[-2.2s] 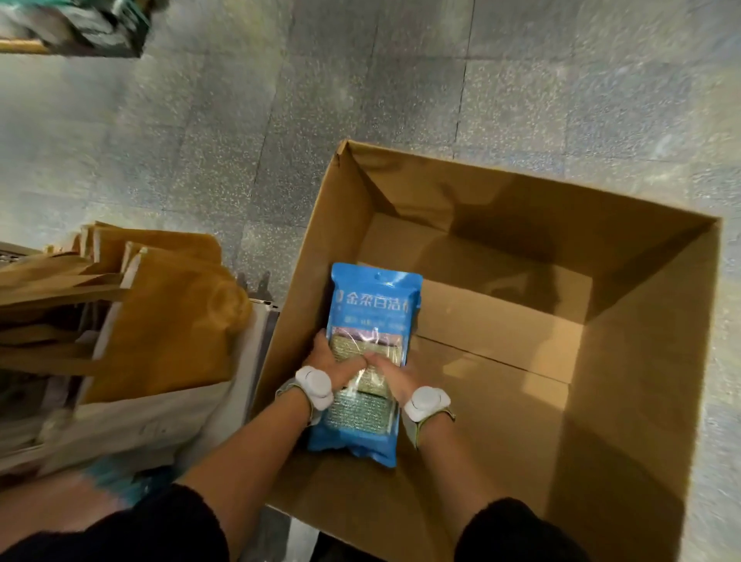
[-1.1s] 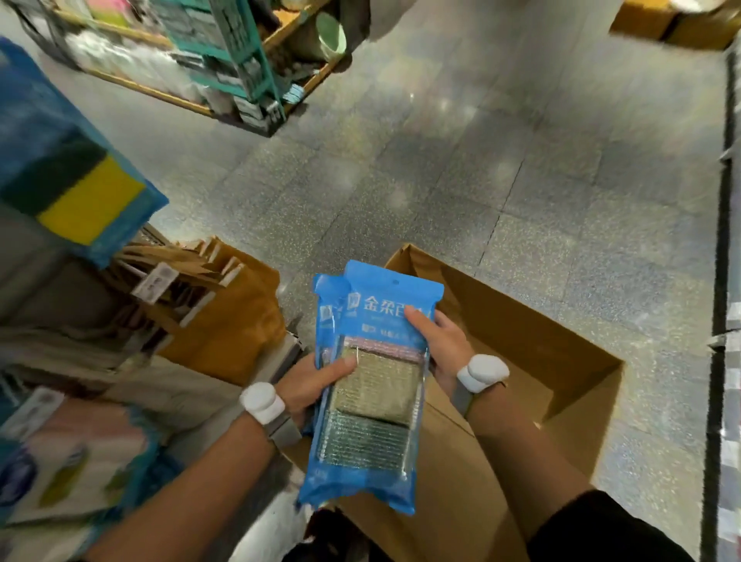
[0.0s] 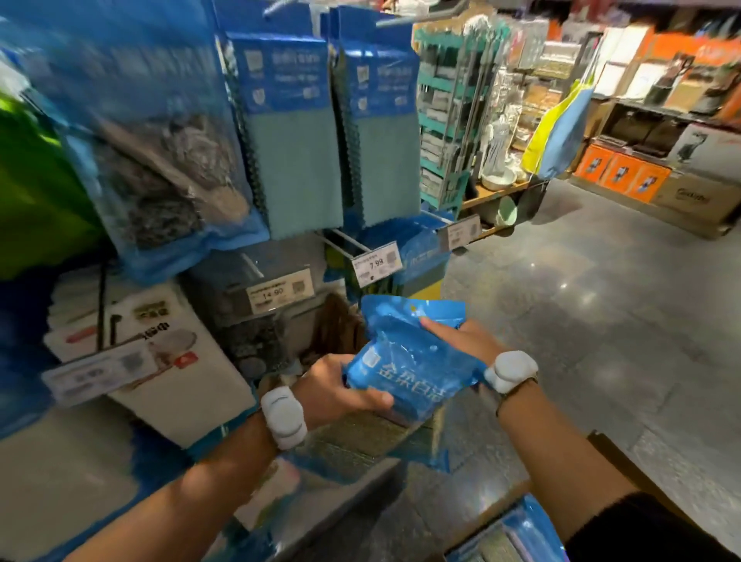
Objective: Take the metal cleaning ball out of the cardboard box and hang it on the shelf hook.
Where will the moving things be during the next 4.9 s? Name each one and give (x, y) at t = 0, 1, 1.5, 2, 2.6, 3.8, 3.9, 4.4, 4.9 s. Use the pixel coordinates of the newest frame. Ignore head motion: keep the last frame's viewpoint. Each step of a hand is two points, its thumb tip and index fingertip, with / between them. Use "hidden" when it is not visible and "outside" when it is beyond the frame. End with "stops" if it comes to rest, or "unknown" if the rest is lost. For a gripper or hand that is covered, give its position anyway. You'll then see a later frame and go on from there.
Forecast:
blue scouring pad pack: (419, 353) (356, 286) (354, 279) (323, 276) (318, 259) hidden hidden hidden hidden
blue scouring pad pack: (376, 411) (342, 370) (345, 363) (326, 390) (372, 375) (320, 289) (317, 283) (310, 283) (310, 283)
left hand: (385, 400)/(386, 383) (353, 353)/(342, 321) (352, 349)/(340, 324) (332, 355)/(323, 337) (363, 341)/(359, 321) unknown
right hand: (417, 316)/(416, 325) (375, 268)/(369, 265) (373, 272)/(366, 269) (355, 265)/(353, 263) (383, 281)/(374, 284) (396, 296)/(390, 297) (401, 303)/(392, 304) (502, 417)/(498, 427) outside

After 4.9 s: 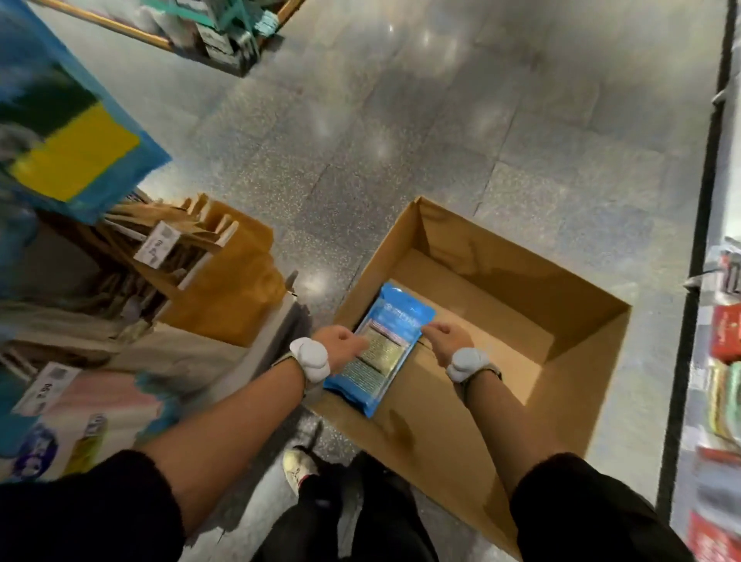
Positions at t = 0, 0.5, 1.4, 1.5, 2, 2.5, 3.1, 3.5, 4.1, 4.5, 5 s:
blue scouring pad pack: (380, 349) (393, 348) (422, 340) (424, 334) (382, 323) (217, 383) (73, 346) (25, 293) outside outside outside
blue scouring pad pack: hidden hidden hidden hidden (325, 342) (147, 409) outside outside outside outside outside
left hand: (363, 341)/(355, 355) (390, 354)/(360, 336) (412, 328)/(403, 341) (401, 313)/(397, 334) (324, 280)/(336, 301) (148, 339)/(175, 334) outside outside outside outside outside
right hand: (416, 332)/(426, 345) (403, 350)/(413, 364) (423, 325)/(425, 329) (425, 322)/(424, 324) (386, 307)/(380, 302) (203, 258)/(209, 264) outside/(30, 241) outside outside outside outside

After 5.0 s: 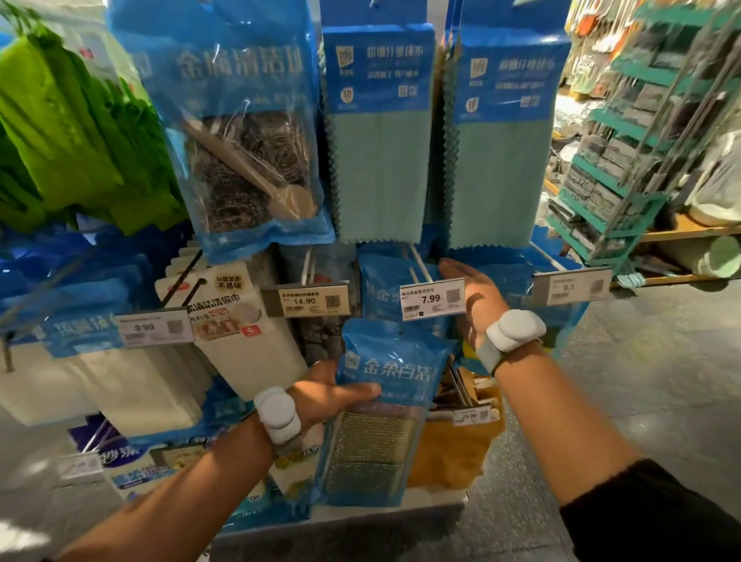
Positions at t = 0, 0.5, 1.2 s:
blue scouring pad pack: (399, 295) (403, 274) hidden
blue scouring pad pack: (380, 414) (416, 400) (409, 339)
left hand: (375, 390)/(378, 365) (404, 374)/(408, 347) (398, 332)/(386, 314)
right hand: (443, 268)/(438, 262) (456, 311)/(449, 315) (443, 290)/(437, 290)

